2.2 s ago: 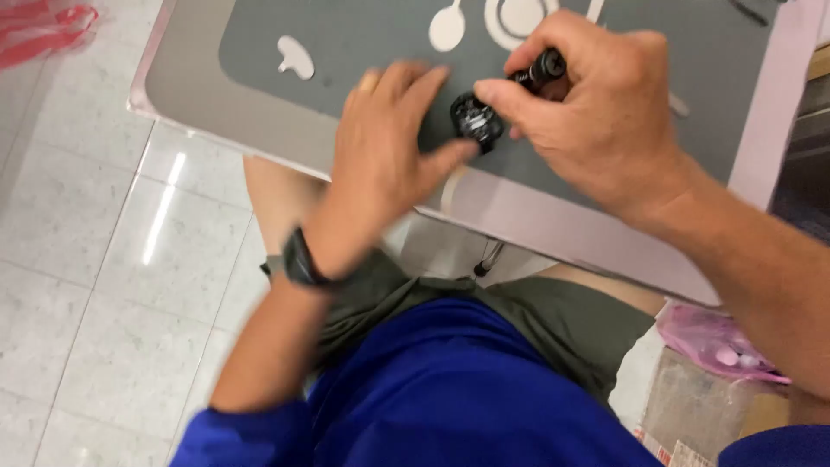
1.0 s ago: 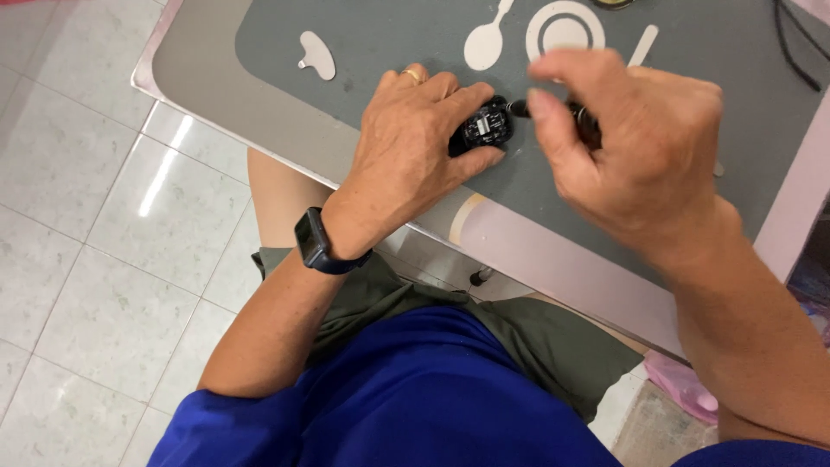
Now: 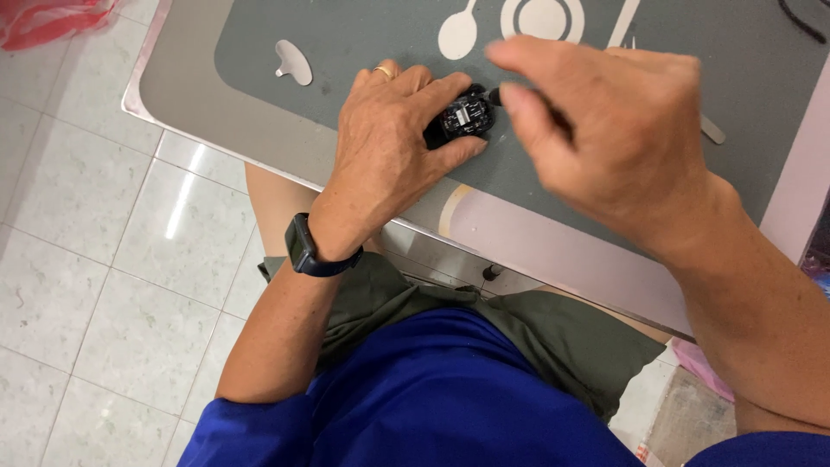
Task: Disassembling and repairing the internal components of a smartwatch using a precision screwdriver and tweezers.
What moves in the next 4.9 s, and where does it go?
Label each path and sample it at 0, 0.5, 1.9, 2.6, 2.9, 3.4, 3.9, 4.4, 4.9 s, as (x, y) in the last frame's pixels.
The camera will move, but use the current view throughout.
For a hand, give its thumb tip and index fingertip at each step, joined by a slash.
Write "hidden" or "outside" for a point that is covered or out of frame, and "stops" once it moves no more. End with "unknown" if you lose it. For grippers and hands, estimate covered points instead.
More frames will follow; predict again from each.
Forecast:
black precision screwdriver: (545, 106) hidden (539, 99) (496, 103) (513, 104) (540, 106) (495, 108) (505, 107) (505, 109)
right hand: (519, 81)/(501, 55) (514, 85)/(487, 87) (488, 85)/(529, 31) (510, 97)/(488, 69) (515, 100)/(472, 75) (495, 87)/(523, 62) (520, 109)/(474, 76) (518, 99)/(480, 65) (500, 99)/(497, 78)

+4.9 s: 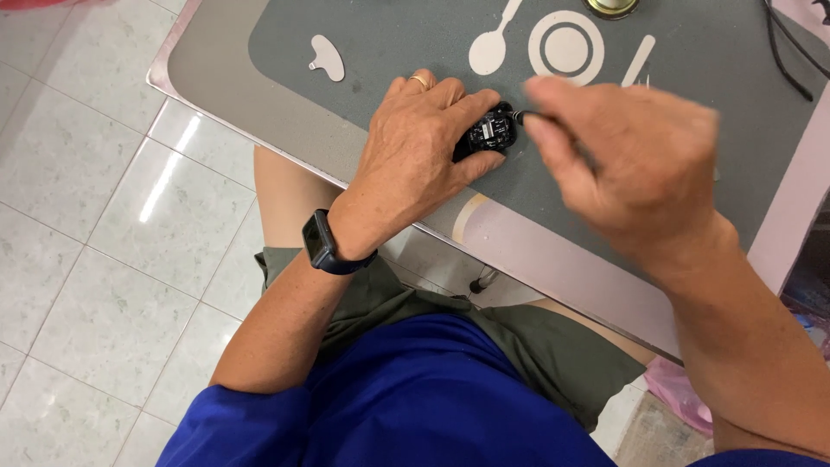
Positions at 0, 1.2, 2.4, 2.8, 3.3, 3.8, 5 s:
black precision screwdriver: (539, 122) (553, 117) hidden (557, 110) (563, 113) (569, 116) (550, 122)
left hand: (500, 157)/(493, 103) (498, 159)/(492, 104) (477, 158)/(519, 98) (479, 155)/(511, 98) (484, 150)/(502, 121) (478, 158)/(506, 102) (479, 158)/(502, 102)
right hand: (536, 112)/(535, 92) (542, 105)/(548, 63) (559, 105)/(529, 101) (544, 92)/(565, 73) (561, 104)/(532, 93) (547, 101)/(558, 77) (526, 130)/(546, 76)

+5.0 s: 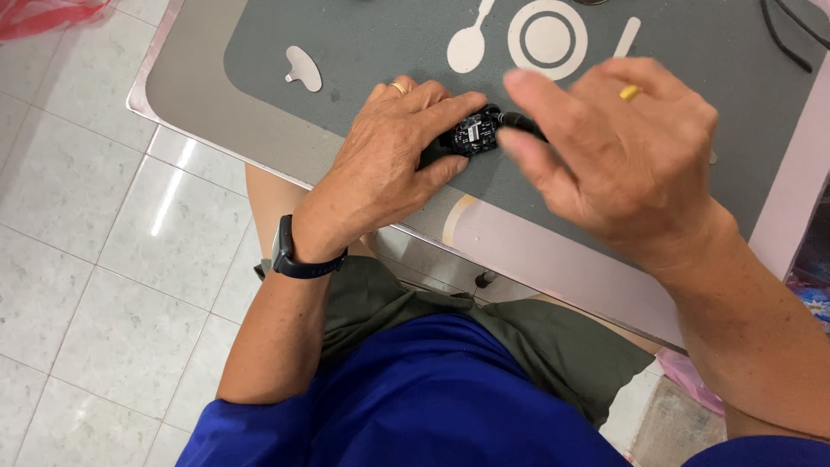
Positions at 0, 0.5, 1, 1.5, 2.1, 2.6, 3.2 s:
black precision screwdriver: (527, 125) (512, 119) (530, 125) (530, 126) (520, 126) (529, 129) (508, 129)
right hand: (502, 134)/(520, 77) (519, 106)/(512, 85) (499, 128)/(517, 66) (517, 128)/(518, 91) (530, 116)/(511, 84) (517, 128)/(522, 96) (554, 135)/(518, 152)

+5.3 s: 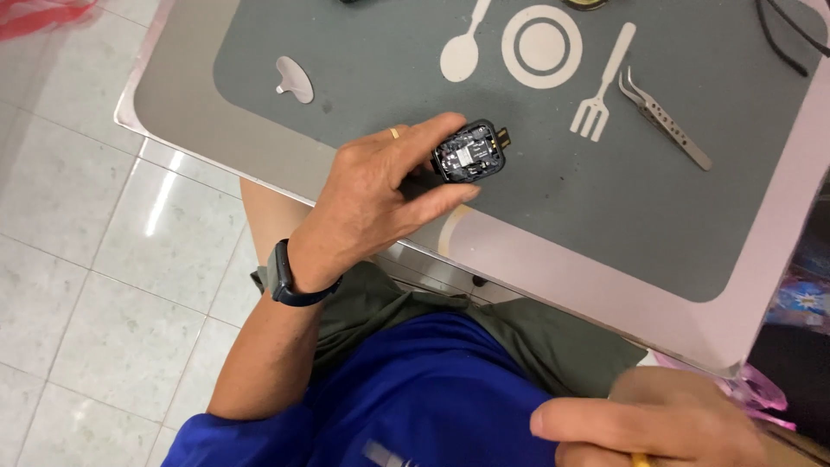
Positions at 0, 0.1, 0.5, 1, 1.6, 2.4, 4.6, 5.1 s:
opened black smartwatch body: (468, 153) (467, 153) (469, 157) (478, 163) (490, 171) (483, 170) (485, 142) (485, 140)
black precision screwdriver: hidden hidden (652, 116) (631, 133) (632, 144) (571, 191) hidden hidden
left hand: (476, 189)/(462, 124) (475, 188)/(461, 125) (471, 180)/(465, 133) (476, 192)/(476, 125) (478, 196)/(502, 148) (469, 190)/(484, 135) (481, 173)/(471, 121) (481, 173)/(470, 121)

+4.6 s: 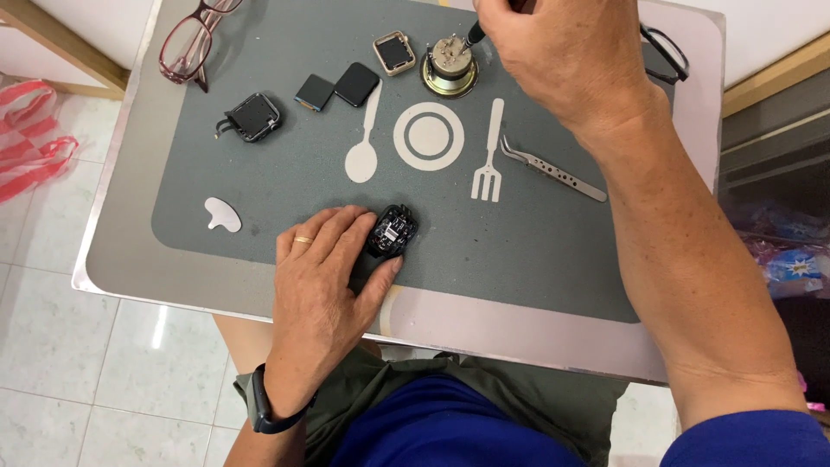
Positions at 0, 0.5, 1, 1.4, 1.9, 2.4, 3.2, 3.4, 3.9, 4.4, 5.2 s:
black precision screwdriver: hidden hidden (476, 30) (449, 76) (432, 101) (431, 103) (426, 159) (419, 163) (421, 166) (395, 163) (487, 214)
left hand: (397, 258)/(375, 218) (396, 258)/(374, 218) (404, 263)/(365, 210) (357, 189)/(334, 174) (346, 200)/(336, 195) (343, 205)/(335, 201) (282, 215)/(316, 252) (281, 220)/(317, 255) (285, 223)/(318, 255) (277, 218)/(313, 251) (403, 251)/(364, 212)

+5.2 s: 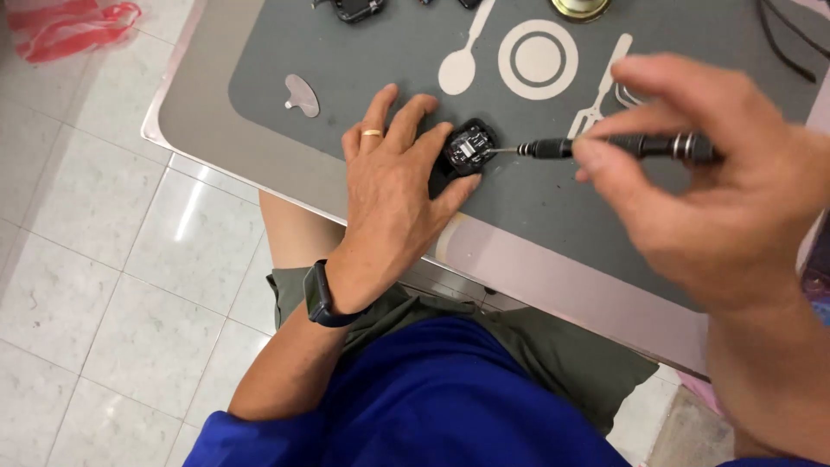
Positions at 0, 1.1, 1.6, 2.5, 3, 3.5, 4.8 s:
opened black smartwatch body: (468, 148) (478, 158) (478, 158) (479, 156) (477, 156) (479, 169) (473, 175)
black precision screwdriver: (610, 147) (541, 200) (528, 202) (544, 192) (542, 193) (701, 20) outside
left hand: (475, 181)/(447, 128) (479, 180)/(466, 133) (478, 183)/(464, 133) (477, 179)/(460, 134) (479, 183)/(458, 133) (483, 199)/(469, 137) outside/(564, 1)
right hand: (584, 128)/(629, 65) (524, 178)/(522, 165) (512, 180)/(511, 170) (522, 171)/(531, 152) (521, 176)/(528, 158) (710, 13)/outside outside

